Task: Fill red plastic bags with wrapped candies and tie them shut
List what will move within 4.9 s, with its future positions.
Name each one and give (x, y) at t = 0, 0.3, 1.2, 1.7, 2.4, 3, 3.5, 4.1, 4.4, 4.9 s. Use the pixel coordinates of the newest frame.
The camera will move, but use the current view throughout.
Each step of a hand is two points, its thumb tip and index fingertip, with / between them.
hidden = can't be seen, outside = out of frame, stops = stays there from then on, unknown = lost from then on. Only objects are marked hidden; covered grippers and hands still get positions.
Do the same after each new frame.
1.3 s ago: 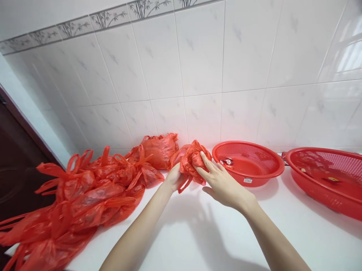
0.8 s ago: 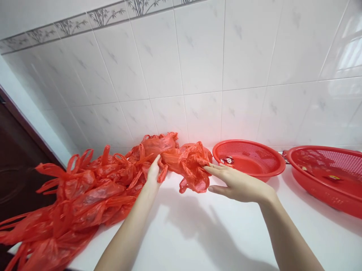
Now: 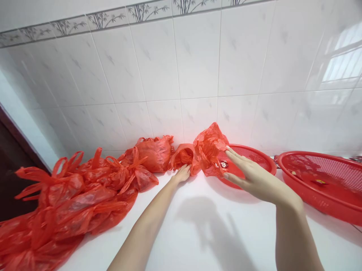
red plastic bag: (212, 151) (213, 157) (207, 155) (205, 167) (226, 173) (202, 191) (207, 175) (228, 202) (245, 204) (242, 199)
right hand: (223, 172)/(220, 151) (223, 174)/(217, 154) (240, 143)/(239, 143) (216, 171)/(205, 147) (239, 143)/(232, 152) (209, 174)/(213, 170) (233, 172)/(230, 166) (249, 187)/(244, 177) (270, 186)/(272, 180) (264, 179)/(265, 174)

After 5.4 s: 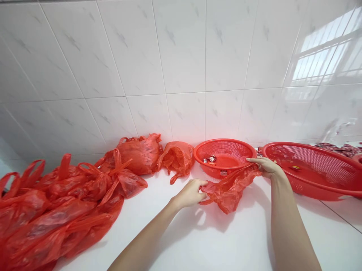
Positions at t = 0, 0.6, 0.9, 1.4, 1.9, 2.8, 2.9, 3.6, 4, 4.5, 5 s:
red plastic bag: (232, 190) (228, 185) (221, 178) (211, 177) (210, 177) (214, 177) (214, 178) (223, 181) (228, 216) (207, 181) (207, 186)
red plastic colander: (225, 157) (221, 144) (220, 128) (211, 118) (210, 111) (213, 128) (217, 142) (225, 153) (224, 163) stops
bunch of wrapped candies: (210, 160) (207, 152) (201, 137) (199, 148) (204, 155) (203, 179) (202, 182) (205, 191) (205, 199) (193, 187) (199, 197)
left hand: (205, 196)/(210, 197) (201, 193)/(208, 183) (196, 185)/(199, 165) (193, 181)/(199, 167) (189, 182)/(196, 164) (186, 183)/(193, 158) (186, 186)/(195, 160) (192, 195)/(200, 163) (198, 198)/(200, 162) (181, 182)/(175, 147) (175, 186)/(175, 146)
right hand: (243, 160)/(250, 159) (246, 150)/(251, 149) (250, 143)/(251, 137) (245, 144)/(245, 133) (242, 146)/(243, 137) (245, 140)/(245, 138) (244, 143)/(249, 144) (241, 155)/(258, 156) (217, 175)/(221, 162) (247, 192)/(248, 191) (240, 171)/(241, 176)

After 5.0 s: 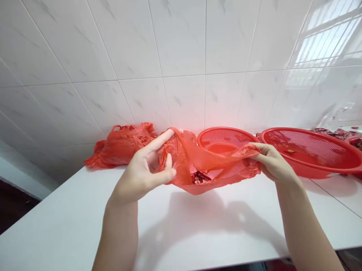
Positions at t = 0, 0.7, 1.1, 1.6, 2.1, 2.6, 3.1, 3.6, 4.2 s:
red plastic bag: (208, 167) (194, 185) (195, 182) (190, 179) (186, 187) (180, 180) (186, 165) (197, 168) (201, 171)
bunch of wrapped candies: (201, 178) (190, 185) (194, 183) hidden hidden hidden hidden hidden hidden
left hand: (178, 167)/(176, 130) (176, 161)/(184, 147) (173, 152)/(167, 156) (168, 148)/(161, 143) (190, 153)/(184, 141) (176, 142)/(171, 134) (170, 143)/(167, 134) (175, 170)/(164, 134) (178, 183)/(182, 165)
right hand: (241, 152)/(241, 158) (224, 162)/(230, 164) (225, 159)/(239, 161) (223, 134)/(231, 141) (192, 163)/(179, 156) (182, 167)/(180, 156) (200, 138)/(200, 142) (211, 143)/(210, 146) (216, 146)/(213, 149)

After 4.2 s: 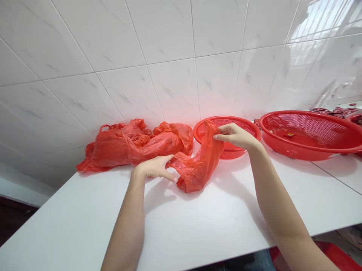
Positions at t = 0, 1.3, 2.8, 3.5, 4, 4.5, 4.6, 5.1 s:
red plastic bag: (199, 166) (196, 161) (188, 169) (179, 179) (187, 182) (188, 183) (189, 180) (198, 173)
left hand: (176, 181)/(179, 160) (178, 156)/(175, 159) (161, 130)/(164, 136) (163, 131)/(163, 140) (168, 142)/(174, 151) (178, 142)/(176, 145) (177, 142)/(175, 144) (190, 162)/(196, 164)
right hand: (213, 138)/(210, 141) (209, 130)/(212, 135) (201, 138)/(197, 140) (184, 149)/(185, 159) (180, 162)/(180, 162) (174, 149)/(190, 164) (179, 142)/(193, 160) (183, 144)/(186, 153)

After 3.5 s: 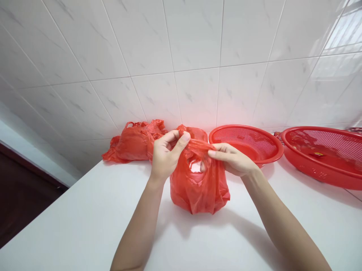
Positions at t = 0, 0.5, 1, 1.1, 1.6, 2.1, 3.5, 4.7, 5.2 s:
red plastic bag: (199, 181) (206, 185) (207, 187) (207, 184) (217, 178) (213, 179) (194, 167) (227, 184) (140, 195)
left hand: (190, 134)/(187, 142) (193, 145)/(197, 154) (201, 146)/(198, 148) (199, 146)/(196, 147) (208, 166)/(215, 169) (209, 146)/(213, 149) (190, 135)/(184, 142) (229, 160)/(223, 170) unknown
right hand: (207, 153)/(206, 163) (199, 165)/(199, 165) (196, 152)/(209, 168) (201, 146)/(212, 165) (204, 148)/(205, 157) (206, 157)/(210, 166) (211, 173)/(214, 180) (221, 143)/(226, 149) (287, 116)/(289, 125)

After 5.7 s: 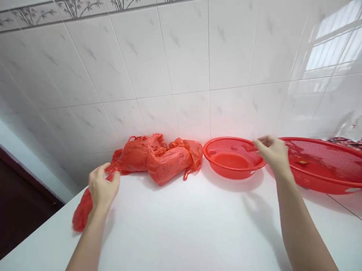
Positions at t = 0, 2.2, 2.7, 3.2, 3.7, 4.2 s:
red plastic colander: (235, 157) hidden (304, 166) stops
red plastic colander: (318, 164) (262, 188) (259, 182) (246, 170) (241, 159) (241, 159)
crumpled open red plastic bag: (193, 154) (193, 154) (193, 154) (193, 154) (193, 154) (196, 166)
red bag stuffed with spare bags: (168, 162) (168, 162) (163, 163) (172, 165) (175, 172) (171, 172)
left hand: (118, 171)/(116, 168) (220, 177)/(216, 183) (195, 160)/(195, 158) (180, 165)/(178, 154) (181, 171)/(178, 174) (183, 182)/(180, 165)

